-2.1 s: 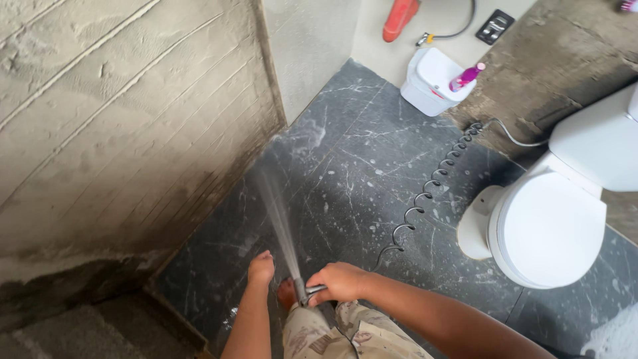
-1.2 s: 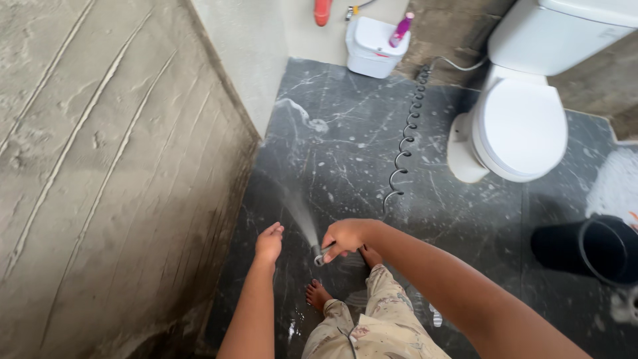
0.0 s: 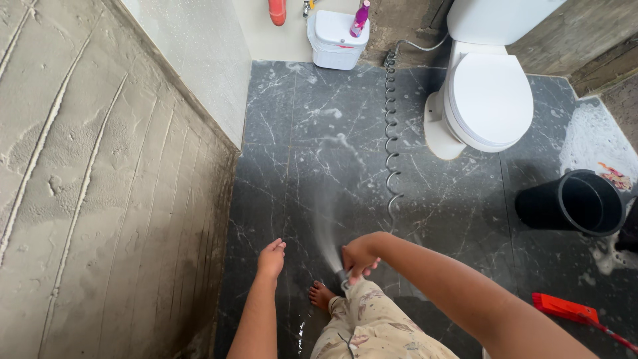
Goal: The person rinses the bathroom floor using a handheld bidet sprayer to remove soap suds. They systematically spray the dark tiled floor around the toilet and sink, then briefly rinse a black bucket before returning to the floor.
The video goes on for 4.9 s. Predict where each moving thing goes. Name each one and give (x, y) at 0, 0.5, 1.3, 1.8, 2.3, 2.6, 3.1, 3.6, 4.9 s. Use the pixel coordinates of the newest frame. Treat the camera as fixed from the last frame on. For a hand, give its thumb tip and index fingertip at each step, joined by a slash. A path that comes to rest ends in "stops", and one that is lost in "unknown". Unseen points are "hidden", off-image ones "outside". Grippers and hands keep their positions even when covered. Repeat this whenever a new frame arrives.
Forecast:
chrome bidet sprayer: (346, 279) (329, 229) (292, 167) (244, 129) (233, 119) (235, 120) (235, 123) (237, 130) (249, 125)
coiled metal hose: (392, 142) (387, 116) (367, 70) (339, 53) (328, 54) (330, 59) (329, 57) (333, 60) (339, 61)
left hand: (283, 245)/(281, 239) (268, 222)/(264, 219) (261, 169)/(259, 168) (236, 135)/(239, 135) (239, 126)/(242, 126) (239, 123)/(239, 122) (235, 126)/(235, 125) (238, 125)/(240, 125) (241, 129)/(242, 128)
right hand: (352, 282)/(355, 272) (333, 238)/(331, 228) (293, 175)/(292, 167) (239, 135)/(246, 131) (226, 124)/(235, 123) (228, 126)/(236, 124) (228, 128)/(237, 126) (232, 135)/(239, 133) (241, 129)/(250, 127)

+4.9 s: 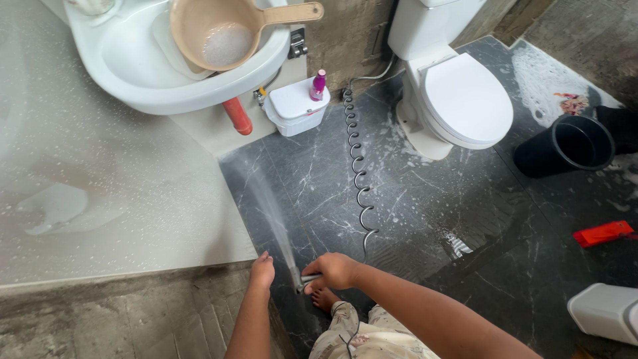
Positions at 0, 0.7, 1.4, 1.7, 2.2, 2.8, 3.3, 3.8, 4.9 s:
chrome bidet sprayer: (307, 279) (332, 215) (480, 270) (466, 282) (442, 273) (409, 209) (383, 166) (370, 160) (377, 187)
coiled metal hose: (357, 165) (366, 163) (393, 163) (386, 164) (380, 143) (364, 134) (359, 117) (359, 116) (355, 125)
left hand: (269, 257)/(266, 251) (306, 227)/(308, 221) (366, 216)/(366, 208) (377, 215)/(388, 202) (372, 205)/(394, 197) (345, 201)/(346, 201) (337, 190)/(339, 193) (341, 190)/(338, 193) (335, 194)/(336, 197)
right hand: (307, 294)/(305, 276) (326, 222)/(330, 211) (508, 271)/(487, 256) (500, 287)/(480, 269) (474, 287)/(461, 263) (429, 202)/(410, 194) (384, 162)/(373, 161) (366, 159)/(360, 163) (376, 184)/(372, 181)

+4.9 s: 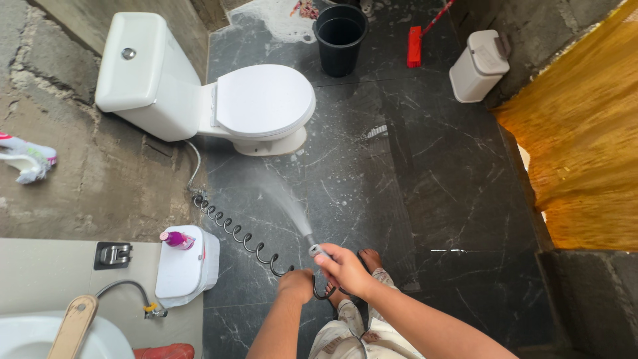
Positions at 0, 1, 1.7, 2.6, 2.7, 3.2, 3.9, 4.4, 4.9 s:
chrome bidet sprayer: (321, 256) (404, 277) (453, 278) (450, 230) (468, 224) (478, 212) (513, 224) (548, 220) (561, 214)
coiled metal hose: (244, 239) (258, 238) (285, 238) (287, 226) (292, 221) (310, 216) (323, 208) (338, 204) (341, 202)
left hand: (306, 281)/(308, 279) (323, 290)/(323, 285) (362, 281)/(358, 278) (363, 261)/(358, 259) (371, 253)/(366, 250) (386, 247)/(378, 245) (401, 237)/(394, 234) (424, 230)/(415, 228) (430, 225)/(421, 224)
right hand: (318, 259)/(312, 257) (421, 258)/(401, 258) (486, 269)/(462, 258) (477, 217)/(453, 211) (496, 216)/(473, 206) (504, 200)/(480, 193) (543, 221)/(522, 208) (587, 222)/(562, 205) (606, 219)/(578, 200)

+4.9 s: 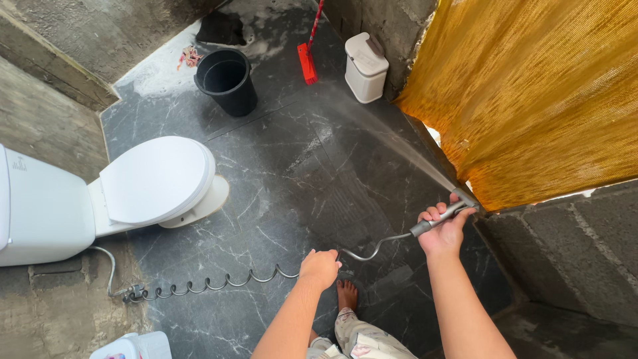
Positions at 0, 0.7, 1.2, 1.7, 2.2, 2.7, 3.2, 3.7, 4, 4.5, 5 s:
chrome bidet sprayer: (444, 215) (331, 240) (236, 314) outside outside (244, 239) (221, 137) (141, 99) (97, 100) (78, 136) (39, 132)
coiled metal hose: (236, 281) (200, 315) (152, 357) outside outside (127, 336) (134, 260) (96, 212) (70, 205) (40, 215) (31, 208)
left hand: (339, 263)/(332, 264) (296, 317)/(293, 312) outside/(256, 353) outside outside (230, 318)/(227, 317) (222, 225)/(221, 223) (141, 127)/(154, 128) (100, 121)/(124, 122) (62, 136)/(83, 134) (43, 144)/(61, 142)
right hand: (478, 210)/(452, 197) (335, 215)/(316, 226) (227, 310)/(222, 317) outside outside (245, 226)/(237, 228) (221, 116)/(212, 127) (131, 74)/(129, 93) (86, 81)/(86, 97) (52, 119)/(56, 133) (8, 126)/(23, 132)

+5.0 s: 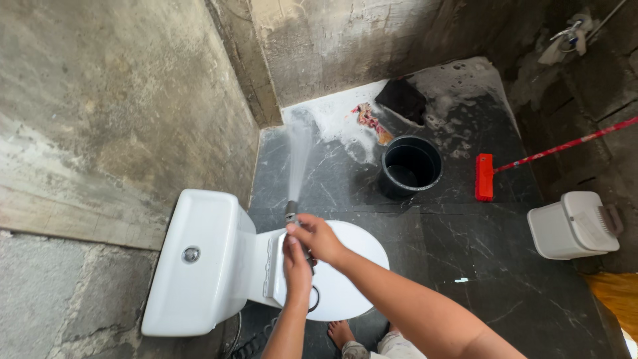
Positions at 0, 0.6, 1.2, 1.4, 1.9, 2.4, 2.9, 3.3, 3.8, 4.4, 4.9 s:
chrome bidet sprayer: (296, 227) (273, 235) (271, 218) (272, 217) (312, 222) (405, 237) (460, 288) (512, 323) outside outside outside
coiled metal hose: (269, 331) (283, 307) (292, 288) (291, 287) (305, 296) (359, 303) hidden hidden hidden hidden hidden
left hand: (292, 238)/(296, 230) (269, 239)/(281, 237) (263, 217)/(278, 215) (267, 216)/(280, 215) (308, 223)/(319, 229) (400, 243)/(405, 250) (462, 295)/(452, 288) (515, 334)/(502, 325) outside outside outside
right hand: (289, 228)/(287, 227) (267, 238)/(272, 237) (392, 246)/(386, 251) (416, 268)/(411, 276) (408, 282)/(406, 289) (441, 208)/(431, 209) (480, 242)/(467, 240) (510, 280)/(492, 276) (560, 312)/(537, 302) (569, 335)/(543, 324) (570, 343)/(544, 331)

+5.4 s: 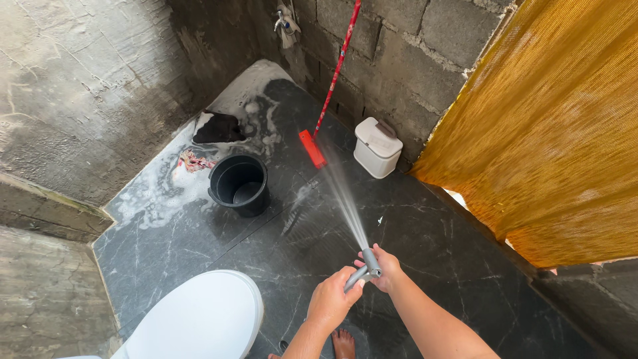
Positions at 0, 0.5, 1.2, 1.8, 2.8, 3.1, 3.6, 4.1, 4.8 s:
chrome bidet sprayer: (360, 272) (358, 271) (351, 268) (307, 244) (272, 249) (269, 251) (272, 267) (256, 252) (256, 253)
left hand: (361, 284)/(356, 277) (361, 282)/(355, 276) (352, 275)/(347, 270) (309, 248)/(307, 246) (274, 254)/(274, 251) (271, 256)/(272, 251) (272, 271)/(271, 269) (257, 258)/(255, 253) (257, 258)/(256, 253)
right hand: (377, 245)/(363, 251) (379, 247)/(365, 250) (378, 249)/(366, 253) (375, 250)/(364, 254) (339, 251)/(330, 254) (336, 252)/(327, 255) (334, 256)/(325, 259) stops

